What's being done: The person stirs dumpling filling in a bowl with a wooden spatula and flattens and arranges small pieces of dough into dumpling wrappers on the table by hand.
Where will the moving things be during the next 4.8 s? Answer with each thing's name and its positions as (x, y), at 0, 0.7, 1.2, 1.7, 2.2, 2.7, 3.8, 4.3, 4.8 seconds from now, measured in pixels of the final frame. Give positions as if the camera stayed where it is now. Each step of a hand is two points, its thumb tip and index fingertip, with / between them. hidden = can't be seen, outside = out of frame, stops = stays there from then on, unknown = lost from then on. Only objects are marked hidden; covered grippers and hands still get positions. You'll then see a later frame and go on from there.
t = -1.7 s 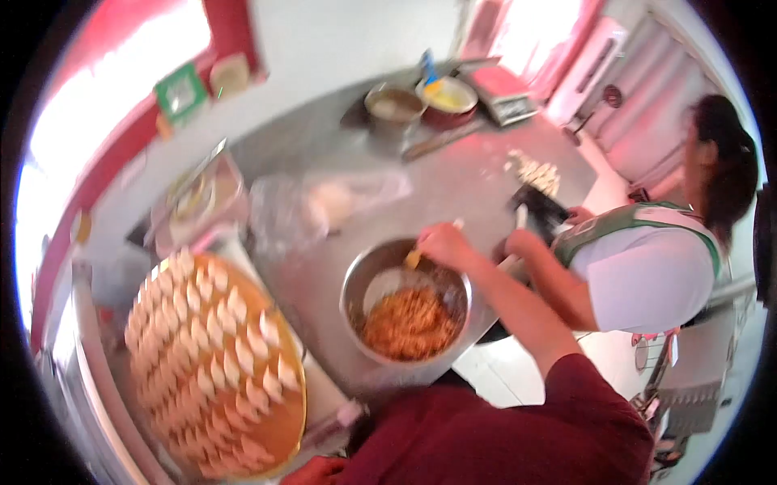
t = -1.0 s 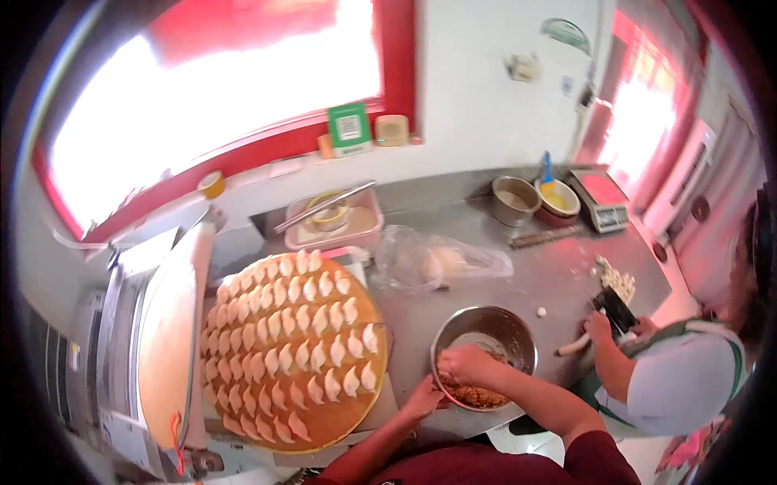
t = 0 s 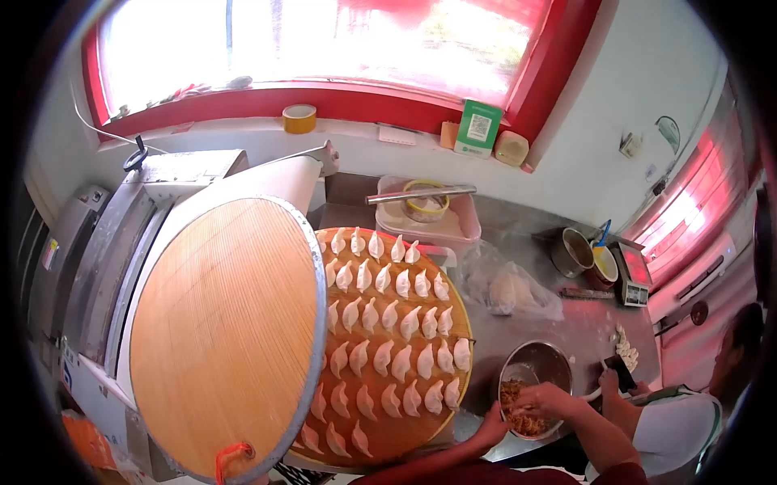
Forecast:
wooden spatula: hidden (551, 365) (545, 371) (540, 376) (534, 380) (570, 354) (548, 424) (533, 420) (573, 412)
right hand: (516, 413)/(513, 407) (566, 355)/(564, 363) (520, 399)/(519, 395) (531, 383)/(528, 376) (541, 388)/(536, 384) (581, 351)/(579, 353) (557, 435)/(556, 431) (539, 433)/(539, 430) (583, 423)/(581, 418)

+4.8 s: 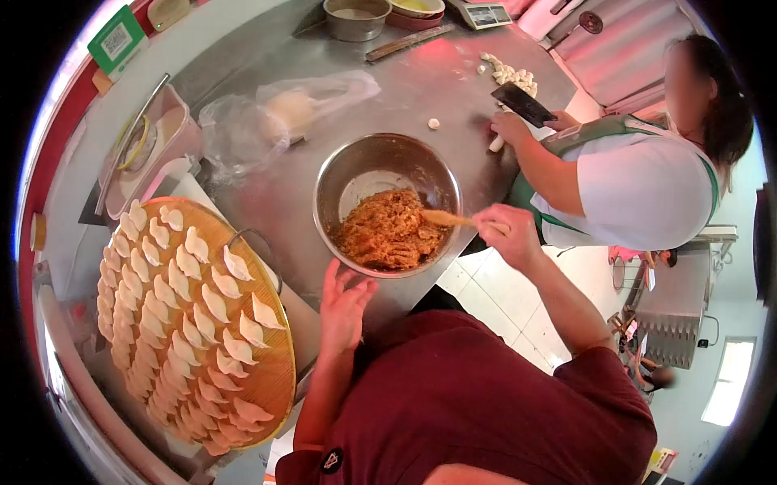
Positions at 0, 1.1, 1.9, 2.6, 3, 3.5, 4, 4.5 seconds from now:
wooden spatula: (452, 219) (443, 226) (403, 193) (388, 230) (405, 240) (380, 209) (394, 244) (402, 263)
steel bowl of dumpling filling: (387, 205) (388, 206) (384, 205) (386, 205) (388, 206) (390, 206) (394, 209) (403, 213)
left hand: (358, 286)/(341, 258) (358, 288)/(342, 258) (359, 286)/(342, 258) (360, 287)/(347, 256) (363, 287)/(344, 255) (363, 287)/(346, 255) (364, 286)/(348, 255) (374, 294)/(367, 266)
right hand: (479, 229)/(472, 221) (460, 227)/(453, 225) (417, 200)/(418, 199) (411, 246)/(410, 240) (423, 261)/(423, 255) (402, 232)/(396, 221) (436, 236)/(431, 239) (441, 279)/(437, 271)

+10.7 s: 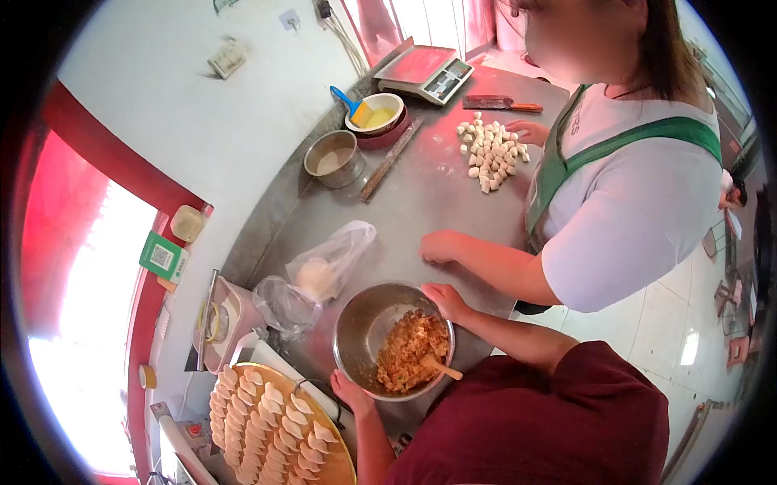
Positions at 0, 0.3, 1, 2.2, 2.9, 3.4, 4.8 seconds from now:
steel bowl of dumpling filling: (393, 341) (393, 341) (394, 340) (394, 341) (389, 344) (393, 363) (404, 379)
left hand: (336, 370)/(342, 364) (335, 370)/(342, 363) (335, 370)/(342, 364) (336, 371)/(341, 368) (339, 380)/(339, 374) (363, 410)/(357, 397) (358, 418)/(361, 419)
right hand: (424, 288)/(420, 295) (424, 287)/(418, 292) (423, 288)/(417, 294) (424, 287)/(420, 296) (418, 285)/(413, 290) (414, 297)/(409, 309) (454, 330)/(450, 326)

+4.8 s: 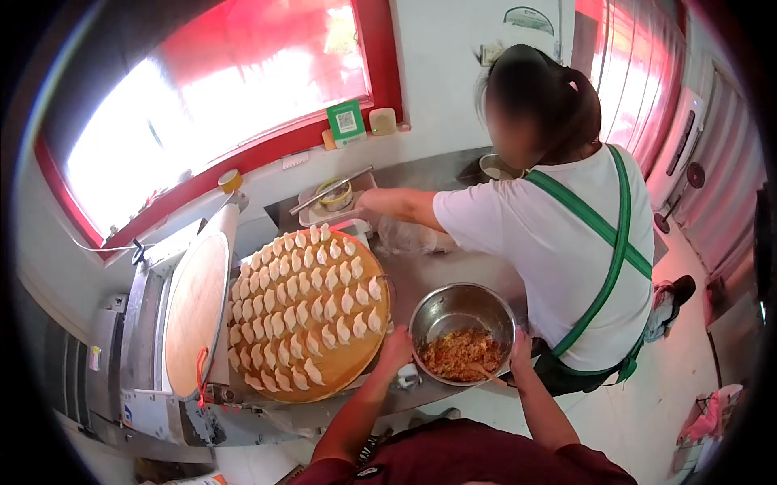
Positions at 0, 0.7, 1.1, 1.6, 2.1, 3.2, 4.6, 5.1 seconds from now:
right hand: (518, 327)/(512, 327) (513, 326)/(508, 326) (515, 312)/(508, 314) (518, 305)/(507, 308) stops

